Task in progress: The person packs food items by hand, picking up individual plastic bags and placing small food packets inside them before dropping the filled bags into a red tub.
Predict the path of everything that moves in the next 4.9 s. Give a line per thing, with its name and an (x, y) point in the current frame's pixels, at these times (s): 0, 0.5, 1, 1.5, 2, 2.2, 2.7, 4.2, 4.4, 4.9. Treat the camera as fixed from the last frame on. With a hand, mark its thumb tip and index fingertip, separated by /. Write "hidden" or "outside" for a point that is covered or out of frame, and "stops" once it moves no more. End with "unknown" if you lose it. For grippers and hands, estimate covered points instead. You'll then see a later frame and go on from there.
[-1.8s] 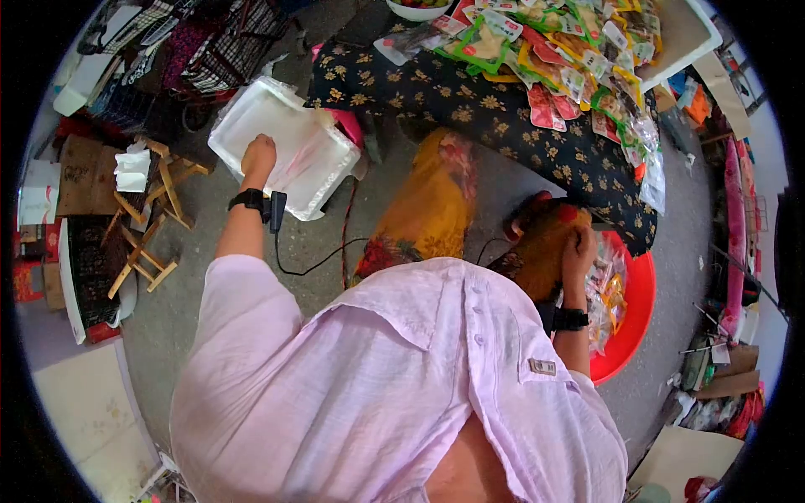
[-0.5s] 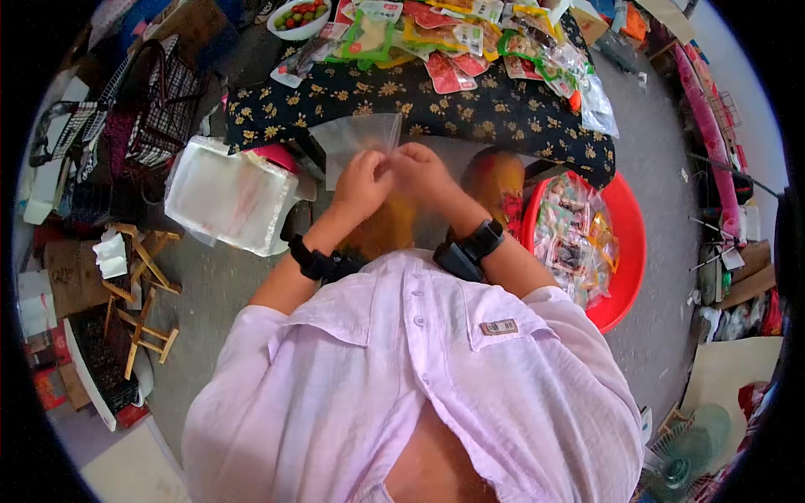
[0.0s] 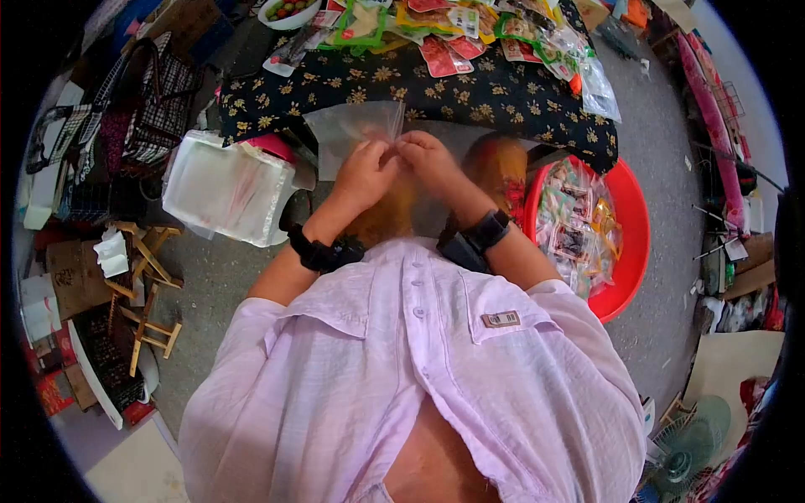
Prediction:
clear plastic zip bag: (355, 136) (356, 133) (353, 133) (357, 134) (356, 136) (357, 133) (324, 62) (340, 72) stops
red food packet: (440, 58) (440, 58) (440, 58) (440, 58) (440, 58) (440, 58) (440, 58) (467, 54) (460, 57) (447, 87)
yellow-edged food packet: hidden hidden hidden hidden hidden hidden outside (432, 46) (433, 45) (462, 12)
left hand: (393, 156)/(387, 150) (392, 153)/(389, 150) (389, 150)/(384, 151) (384, 145)/(387, 149) (383, 135)/(389, 136) (377, 139)/(378, 132) (318, 72)/(317, 58) (396, 84)/(393, 83) stops
right hand: (400, 143)/(394, 150) (399, 143)/(395, 146) (396, 144)/(394, 145) (397, 145)/(395, 149) (395, 147)/(394, 153) (402, 142)/(399, 145) (388, 85)/(386, 88) (487, 68)/(482, 59) (482, 58)/(475, 49) (479, 88)/(472, 79)

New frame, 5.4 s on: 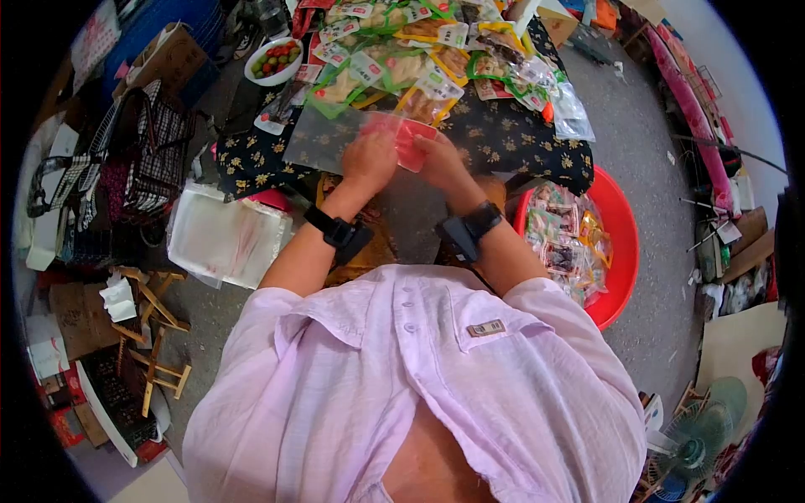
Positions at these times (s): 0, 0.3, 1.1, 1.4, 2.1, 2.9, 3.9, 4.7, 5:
red food packet: (400, 141) (388, 143) (356, 125) (358, 128) stops
red food packet: (492, 89) (492, 89) (492, 89) (492, 89) (492, 91) (482, 123) (436, 141) (432, 156) (431, 154)
left hand: (391, 144)/(388, 137) (385, 149)/(383, 143) (386, 147)/(384, 138) (391, 153)/(386, 143) (385, 149)/(380, 147) (385, 149)/(380, 148) (393, 140)/(404, 138) (399, 162)/(393, 151) (374, 161)/(369, 157)
right hand: (417, 135)/(405, 128) (405, 153)/(397, 146) (390, 139)/(380, 135) (397, 142)/(389, 139) (482, 95)/(481, 93) (497, 135)/(502, 130) (474, 163)/(469, 153) (462, 161)/(459, 151) (460, 159)/(458, 149)

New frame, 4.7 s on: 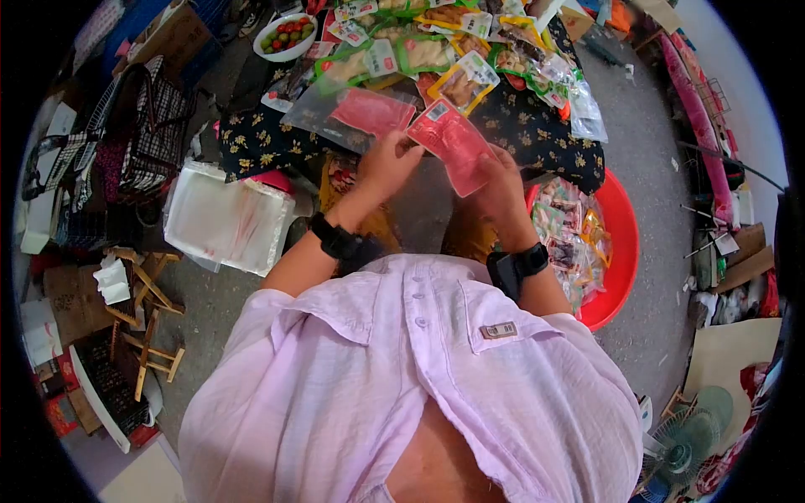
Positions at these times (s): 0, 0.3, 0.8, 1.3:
red food packet: (453, 146) (451, 143) (417, 143) (392, 140)
left hand: (418, 149)/(411, 137) (390, 146)/(385, 141) (396, 141)/(392, 139) (393, 150)/(389, 143)
right hand: (482, 153)/(479, 142) (480, 150)/(477, 140) (433, 136)/(426, 129) (419, 141)/(418, 141)

